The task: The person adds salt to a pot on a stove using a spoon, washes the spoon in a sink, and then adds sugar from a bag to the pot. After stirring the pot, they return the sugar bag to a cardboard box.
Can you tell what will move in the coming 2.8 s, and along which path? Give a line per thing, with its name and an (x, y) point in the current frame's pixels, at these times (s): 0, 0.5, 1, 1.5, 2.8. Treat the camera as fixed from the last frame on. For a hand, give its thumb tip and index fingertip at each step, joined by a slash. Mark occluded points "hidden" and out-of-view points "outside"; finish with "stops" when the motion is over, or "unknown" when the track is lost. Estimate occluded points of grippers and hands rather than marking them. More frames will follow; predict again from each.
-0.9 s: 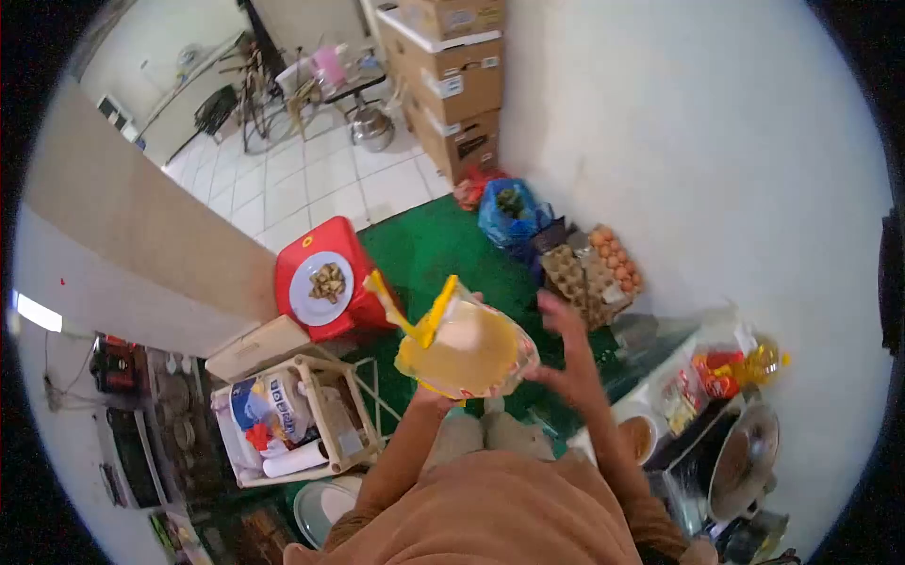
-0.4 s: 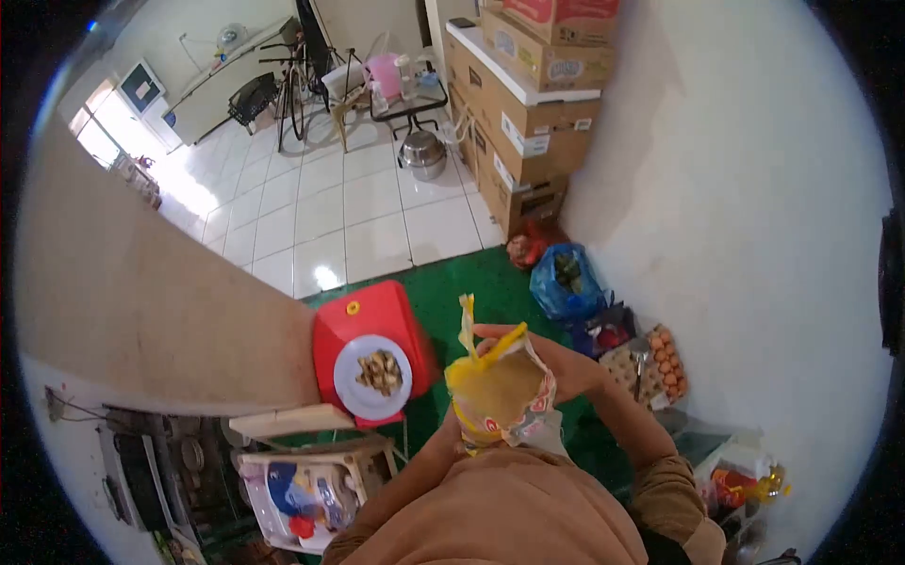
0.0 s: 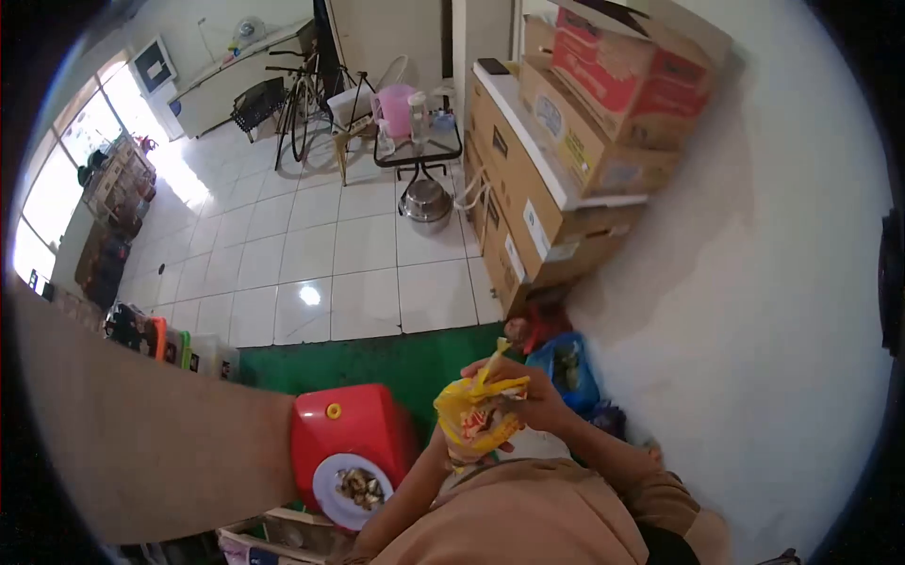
yellow sugar bag: (479, 415) (461, 140) (488, 42) (525, 46) (529, 51)
left hand: (479, 393)/(501, 385) (414, 145)/(433, 153) (460, 45)/(460, 44) (509, 52)/(514, 42) (518, 54)/(522, 48)
right hand: (491, 410)/(485, 389) (481, 120)/(477, 119) (498, 37)/(499, 40) (536, 43)/(539, 47) (537, 46)/(542, 52)

